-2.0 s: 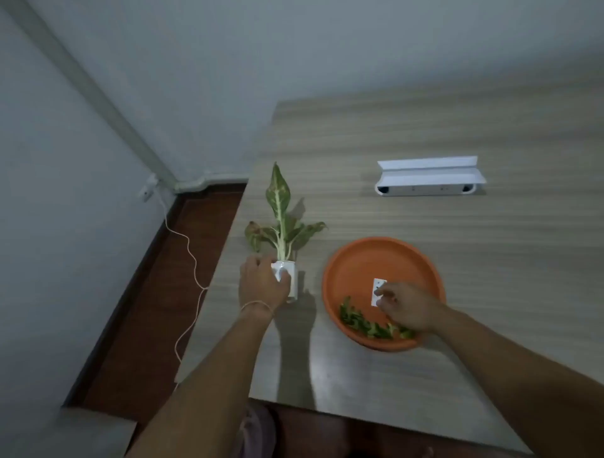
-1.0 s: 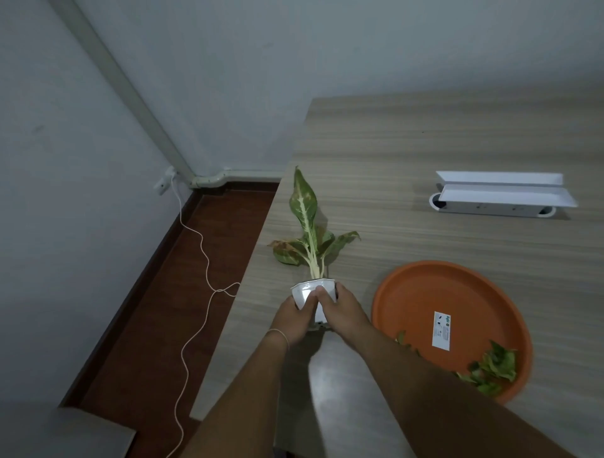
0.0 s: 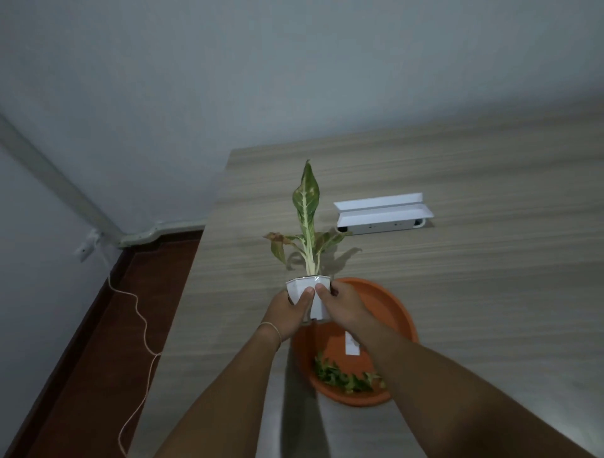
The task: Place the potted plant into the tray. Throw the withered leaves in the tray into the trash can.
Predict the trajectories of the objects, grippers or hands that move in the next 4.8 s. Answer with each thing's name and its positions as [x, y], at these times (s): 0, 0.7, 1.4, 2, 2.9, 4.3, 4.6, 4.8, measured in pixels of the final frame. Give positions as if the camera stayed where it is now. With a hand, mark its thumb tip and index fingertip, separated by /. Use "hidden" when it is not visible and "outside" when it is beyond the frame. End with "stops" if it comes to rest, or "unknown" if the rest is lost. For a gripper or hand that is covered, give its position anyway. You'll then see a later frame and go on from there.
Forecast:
potted plant in white pot: [310, 275] [355, 286] [354, 301] stops
handful of withered leaves: [327, 372] [327, 372] [327, 372] [332, 374] [331, 370] [279, 340] [196, 368] [115, 430]
handful of withered leaves: [349, 382] [349, 382] [349, 382] [344, 378] [341, 376] [325, 335] [279, 331] [223, 346]
left hand: [312, 287]/[316, 296] [366, 322]/[345, 295] [350, 349]/[325, 298] [331, 383]/[325, 366] [333, 364]/[329, 362] [273, 340]/[275, 335] [188, 369]/[189, 369] [106, 430]/[106, 433]
right hand: [318, 285]/[315, 294] [358, 321]/[365, 296] [361, 338]/[362, 317] [339, 388]/[348, 381] [338, 374]/[340, 373] [334, 344]/[334, 355] [285, 338]/[285, 345] [226, 348]/[225, 349]

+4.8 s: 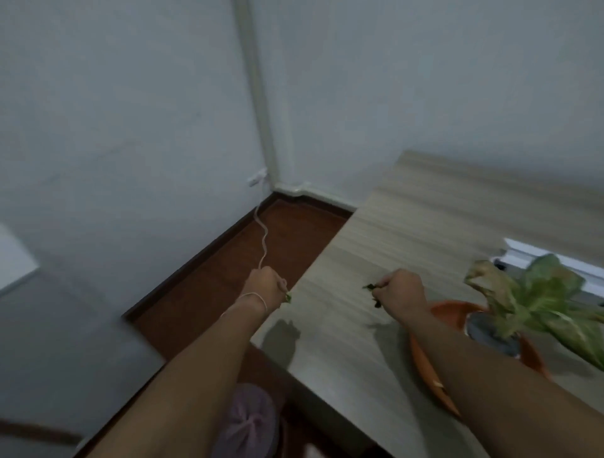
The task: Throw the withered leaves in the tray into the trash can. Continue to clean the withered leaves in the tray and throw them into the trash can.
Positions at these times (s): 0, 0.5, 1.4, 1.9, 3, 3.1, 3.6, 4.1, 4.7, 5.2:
handful of withered leaves: [287, 298] [146, 392] [223, 447] [222, 434] hidden hidden hidden hidden hidden hidden
handful of withered leaves: [373, 292] [208, 329] [229, 429] [230, 430] hidden hidden hidden hidden hidden hidden
small bunch of leaf scraps: [440, 388] [440, 388] [440, 388] [440, 388] [440, 388] [440, 388] [440, 388] [440, 388] [456, 392] [453, 388]
left hand: [287, 294]/[287, 296] [145, 395]/[146, 395] [212, 447]/[216, 441] [210, 431]/[215, 435] [193, 312]/[185, 294] [221, 299]/[215, 280] [423, 356]/[418, 327] [467, 397]/[459, 381] [478, 407]/[463, 389] [459, 390]/[453, 389]
right hand: [378, 293]/[376, 294] [207, 328]/[207, 325] [232, 426]/[234, 433] [232, 419]/[231, 425] [229, 292]/[231, 276] [262, 279]/[263, 266] [466, 361]/[458, 351] [520, 405]/[517, 392] [490, 402]/[485, 388] [499, 397]/[500, 396]

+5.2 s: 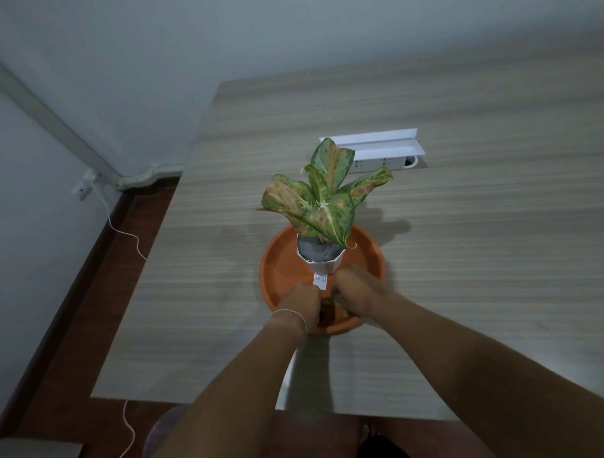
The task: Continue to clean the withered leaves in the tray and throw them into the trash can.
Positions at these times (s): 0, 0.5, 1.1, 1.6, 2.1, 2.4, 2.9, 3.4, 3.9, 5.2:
small bunch of leaf scraps: [322, 304] [295, 291] [152, 342] outside outside outside outside hidden hidden hidden
small bunch of withered leaves: [336, 297] [336, 283] [212, 324] outside outside outside outside hidden hidden hidden
left hand: [316, 309]/[314, 309] [293, 294]/[295, 296] [145, 343]/[144, 344] outside outside outside outside outside [121, 339]/[123, 323] [343, 300]/[338, 303]
right hand: [347, 295]/[343, 296] [338, 282]/[336, 288] [217, 315]/[211, 317] outside outside outside outside outside [180, 327]/[180, 327] [344, 294]/[340, 293]

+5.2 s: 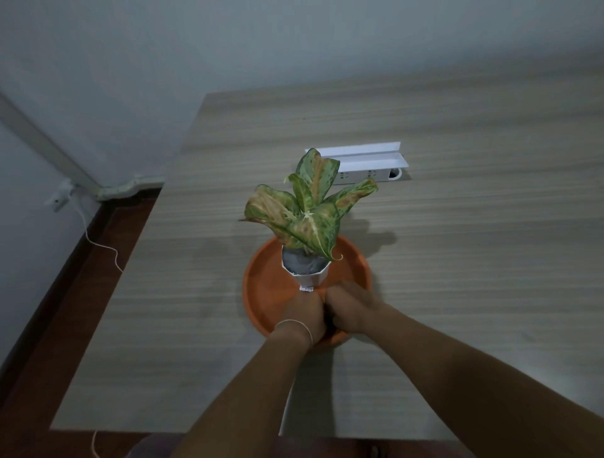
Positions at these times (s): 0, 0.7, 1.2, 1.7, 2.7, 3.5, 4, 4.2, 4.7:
pinch of green leaf scraps: [323, 316] [295, 305] [245, 311] [72, 411] outside outside outside outside hidden
bunch of green withered leaves: [330, 314] [349, 290] [320, 311] [187, 341] outside outside outside outside hidden
left hand: [329, 313]/[324, 316] [289, 304]/[293, 305] [238, 313]/[243, 312] [53, 421]/[54, 419] outside outside outside outside [108, 350]/[111, 324]
right hand: [330, 307]/[326, 306] [348, 286]/[353, 283] [325, 311]/[328, 319] [165, 357]/[163, 358] outside outside outside outside [203, 298]/[213, 295]

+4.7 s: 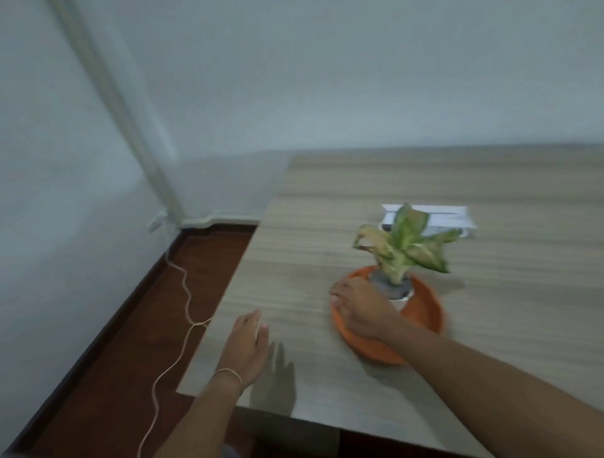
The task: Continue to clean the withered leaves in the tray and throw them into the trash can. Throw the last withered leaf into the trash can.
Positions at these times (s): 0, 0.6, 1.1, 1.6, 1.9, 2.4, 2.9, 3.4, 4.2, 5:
single small green leaf: hidden [420, 322] [420, 322] [420, 322] [420, 322] [420, 322] [415, 321] [412, 327] [198, 408] outside
left hand: [264, 322]/[259, 307] [345, 353]/[328, 332] [337, 376]/[322, 353] [336, 376]/[323, 353] [338, 372]/[324, 354] [339, 377]/[324, 352] [340, 377]/[325, 351] [341, 377]/[326, 350] [195, 409]/[199, 409] outside
right hand: [333, 296]/[332, 299] [489, 360]/[487, 340] [486, 386]/[489, 362] [484, 386]/[488, 361] [485, 386]/[488, 363] [432, 332]/[431, 323] [431, 334]/[428, 336] [428, 337]/[427, 340] [193, 409]/[201, 410] outside

